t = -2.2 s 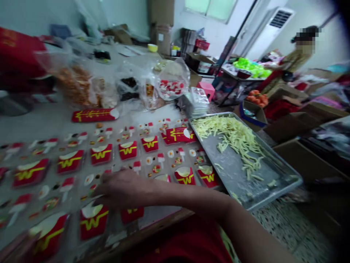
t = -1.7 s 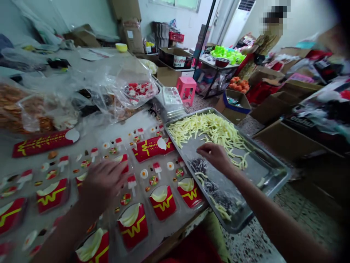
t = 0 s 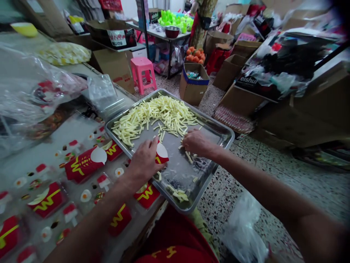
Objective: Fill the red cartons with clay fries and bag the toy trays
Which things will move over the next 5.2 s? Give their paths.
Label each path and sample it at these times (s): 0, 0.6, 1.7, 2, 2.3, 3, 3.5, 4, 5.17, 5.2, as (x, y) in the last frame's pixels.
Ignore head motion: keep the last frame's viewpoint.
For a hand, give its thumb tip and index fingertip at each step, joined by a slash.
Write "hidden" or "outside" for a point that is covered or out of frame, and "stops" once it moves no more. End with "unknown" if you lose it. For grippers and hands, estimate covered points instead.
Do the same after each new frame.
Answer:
red fry carton: (161, 155) (178, 154) (170, 151) (165, 154) (168, 155) (169, 163) (144, 146) (146, 144) hidden hidden
small bunch of clay fries: hidden hidden hidden (185, 139) (181, 146) (167, 166) hidden hidden hidden hidden
left hand: (165, 163)/(160, 139) (180, 162)/(173, 142) (176, 162)/(169, 138) (171, 164)/(165, 140) (170, 165)/(166, 144) (171, 170)/(175, 152) (149, 155)/(147, 132) (149, 150)/(144, 131) unknown
right hand: (188, 145)/(185, 148) (177, 145)/(178, 144) (192, 139)/(190, 134) (189, 141)/(188, 143) (186, 147)/(185, 146) (169, 163)/(165, 165) (162, 139)/(153, 142) (147, 139)/(148, 140) unknown

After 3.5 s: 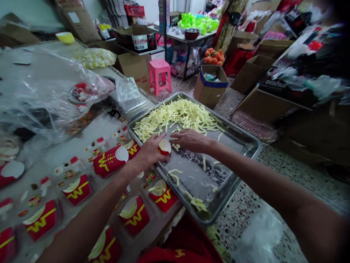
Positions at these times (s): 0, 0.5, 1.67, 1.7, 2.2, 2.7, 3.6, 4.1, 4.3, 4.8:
red fry carton: hidden hidden hidden hidden hidden hidden (122, 155) (159, 146) (156, 144) (165, 145)
short stack of empty red cartons: (110, 161) (110, 161) (110, 161) (110, 161) (110, 161) (115, 159) (102, 162) stops
right hand: (182, 143)/(173, 145) (168, 142)/(168, 143) outside outside unknown

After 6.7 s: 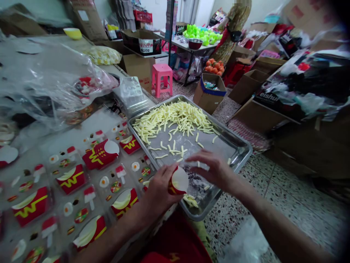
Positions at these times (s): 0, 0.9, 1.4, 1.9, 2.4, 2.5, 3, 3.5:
red fry carton: (178, 182) (178, 150) (174, 127) (140, 130) (135, 139) (135, 140) (134, 158) (102, 185)
small bunch of clay fries: hidden (187, 140) (162, 136) (138, 133) (133, 142) (133, 142) (133, 160) hidden
left hand: (181, 192)/(180, 165) (183, 160)/(176, 140) (177, 132)/(172, 113) (149, 137)/(138, 120) (146, 145)/(134, 126) (145, 147)/(133, 128) (145, 167)/(131, 145) (119, 184)/(101, 167)
right hand: (189, 168)/(182, 165) (184, 137)/(186, 137) (175, 125)/(172, 127) (182, 136)/(187, 138) (163, 142)/(160, 142) (159, 149)/(156, 144) (158, 152)/(157, 151) (107, 185)/(106, 192)

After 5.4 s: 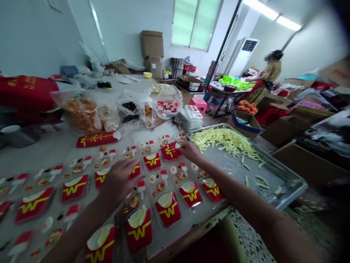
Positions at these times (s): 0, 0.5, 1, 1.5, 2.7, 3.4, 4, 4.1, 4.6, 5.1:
red fry carton: hidden (185, 135) (198, 134) (210, 140) (220, 153) (244, 143) (228, 145) (224, 145) (220, 152) (220, 160)
short stack of empty red cartons: (171, 150) (169, 146) (168, 142) stops
small bunch of clay fries: hidden hidden hidden hidden (228, 159) (236, 145) (219, 146) (214, 146) (210, 154) (209, 156)
left hand: (143, 172)/(142, 159) (179, 146)/(177, 131) (200, 142)/(192, 127) (209, 148)/(199, 133) (216, 163)/(211, 148) (242, 154)/(234, 139) (226, 155)/(218, 139) (223, 155)/(215, 139) (219, 163)/(210, 147) (217, 170)/(211, 155)
right hand: (180, 148)/(182, 150) (188, 138)/(187, 139) (220, 139)/(216, 138) (240, 150)/(233, 147) (233, 161)/(230, 161) (238, 145)/(235, 145) (249, 172)/(246, 171) (254, 178)/(252, 178) (233, 172)/(232, 175) (220, 163)/(218, 164)

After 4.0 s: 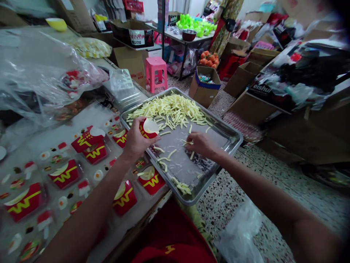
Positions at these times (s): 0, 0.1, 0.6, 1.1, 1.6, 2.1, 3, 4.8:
red fry carton: (149, 129) (141, 132) (134, 145) (139, 155) (147, 150) (140, 148) (18, 255) hidden
small bunch of clay fries: (148, 130) (140, 133) (133, 146) (135, 147) (136, 148) (138, 149) hidden hidden
left hand: (159, 138)/(146, 120) (153, 140)/(139, 121) (147, 153)/(134, 135) (148, 162)/(139, 145) (158, 162)/(153, 148) (150, 157)/(140, 137) (61, 234)/outside unknown
right hand: (191, 146)/(189, 145) (194, 151)/(192, 152) (173, 152)/(173, 156) (159, 147)/(157, 148) (153, 157)/(150, 155) (162, 130)/(161, 132) (21, 249)/(27, 251) outside

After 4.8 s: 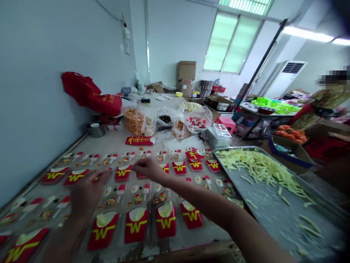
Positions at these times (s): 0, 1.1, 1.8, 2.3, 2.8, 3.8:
pack of clear plastic bags: (178, 144) (185, 141) (160, 123) (171, 151) (185, 188) (180, 191)
single clear plastic bag: hidden hidden hidden (181, 140) (178, 142) (219, 136)
left hand: (122, 166)/(122, 168) (179, 142)/(179, 139) (151, 124)/(147, 121) unknown
right hand: (131, 169)/(132, 172) (229, 168)/(226, 170) (218, 162)/(214, 165) (192, 142)/(192, 145) (184, 139)/(186, 139) (229, 131)/(230, 132)

